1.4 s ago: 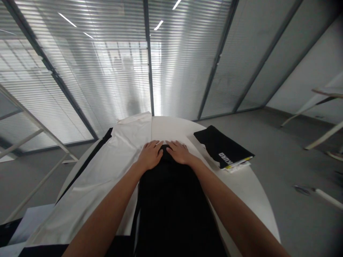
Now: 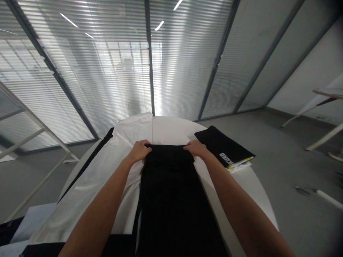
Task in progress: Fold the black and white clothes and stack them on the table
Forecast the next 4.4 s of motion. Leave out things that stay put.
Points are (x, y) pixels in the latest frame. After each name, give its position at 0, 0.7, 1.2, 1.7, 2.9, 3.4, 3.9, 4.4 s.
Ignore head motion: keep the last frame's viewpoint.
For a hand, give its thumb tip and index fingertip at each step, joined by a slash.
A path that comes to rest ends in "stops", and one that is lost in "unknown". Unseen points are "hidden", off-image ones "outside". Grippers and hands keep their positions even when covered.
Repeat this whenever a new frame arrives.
black garment: (174, 203) (172, 200) (171, 197) (173, 202) (174, 199) (175, 197) (175, 197) (174, 194)
left hand: (150, 149)/(152, 147) (152, 147)/(149, 142) (147, 142)/(146, 137) (146, 142)/(147, 140) (146, 143)/(147, 142) (147, 144)/(140, 145) (148, 146)/(145, 147) (148, 145)/(143, 142)
right hand: (184, 148)/(187, 150) (183, 143)/(184, 140) (190, 137)/(190, 134) (184, 145)/(182, 145) (170, 149)/(169, 142) (178, 144)/(182, 141) (179, 143)/(179, 142) (182, 139)/(181, 141)

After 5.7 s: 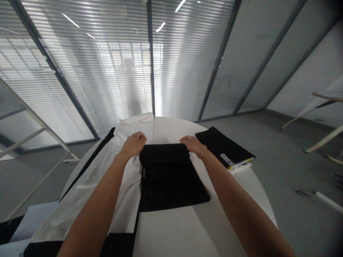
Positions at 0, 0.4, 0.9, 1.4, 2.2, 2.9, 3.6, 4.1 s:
black garment: (170, 178) (171, 177) (171, 177) (170, 179) (171, 178) (167, 163) (168, 168) (169, 168)
left hand: (145, 139)/(146, 140) (150, 146)/(147, 144) (155, 143)/(152, 138) (165, 153)/(162, 145) (149, 150)/(149, 147) (143, 136)/(147, 135) (158, 159)/(155, 163) (161, 155)/(158, 146)
right hand: (181, 141)/(180, 142) (183, 144)/(180, 140) (181, 136)/(178, 133) (167, 150)/(166, 143) (181, 145)/(179, 144) (194, 134)/(192, 135) (175, 164)/(169, 153) (162, 157)/(161, 151)

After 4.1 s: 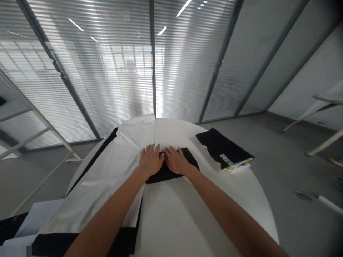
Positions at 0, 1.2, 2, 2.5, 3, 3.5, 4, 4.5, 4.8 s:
black garment: (170, 166) (176, 179) (183, 192) (182, 192) (191, 179) (236, 138) (231, 143) (227, 148) (229, 149)
left hand: (163, 154)/(160, 146) (157, 168)/(149, 163) (160, 173)/(159, 165) (154, 168)/(151, 157) (141, 165)/(141, 157) stops

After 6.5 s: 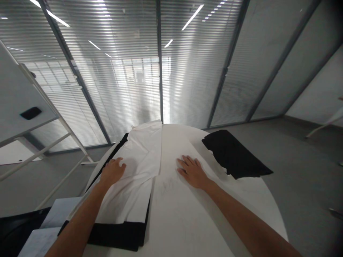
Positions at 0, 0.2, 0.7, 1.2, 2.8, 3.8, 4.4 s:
white T-shirt: (130, 173) (130, 173) (130, 173) (130, 173) (153, 175) (163, 182) (158, 185)
left hand: (124, 164)/(122, 158) (115, 172)/(111, 166) (116, 168)/(114, 162) (150, 166)/(154, 158) (136, 179)/(136, 175) (134, 187)/(130, 194) (142, 161)/(142, 162)
right hand: (180, 169)/(178, 160) (179, 169)/(178, 160) (179, 169)/(178, 161) (178, 169)/(178, 161) (205, 157)/(204, 160) (211, 176)/(209, 174) (167, 154)/(170, 152)

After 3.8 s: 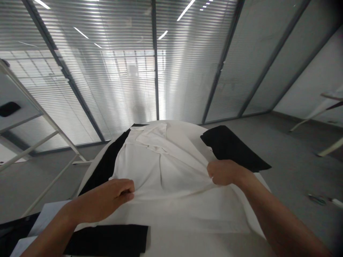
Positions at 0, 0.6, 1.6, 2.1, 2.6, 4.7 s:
white T-shirt: (163, 182) (157, 184) (162, 179) (158, 175) (158, 174) (168, 170)
left hand: (134, 193)/(130, 201) (140, 161)/(141, 161) (154, 153)/(152, 149) (122, 134)/(121, 136) (107, 140)/(101, 138) (146, 146)/(147, 142)
right hand: (215, 174)/(213, 172) (167, 153)/(170, 150) (163, 147)/(164, 143) (179, 135)/(178, 134) (194, 133)/(195, 128) (225, 128)/(227, 124)

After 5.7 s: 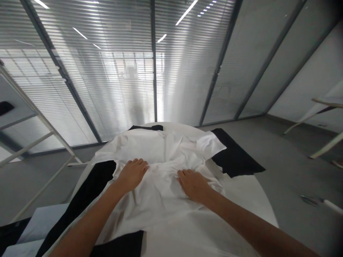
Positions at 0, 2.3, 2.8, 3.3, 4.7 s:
white T-shirt: (163, 183) hidden (155, 179) stops

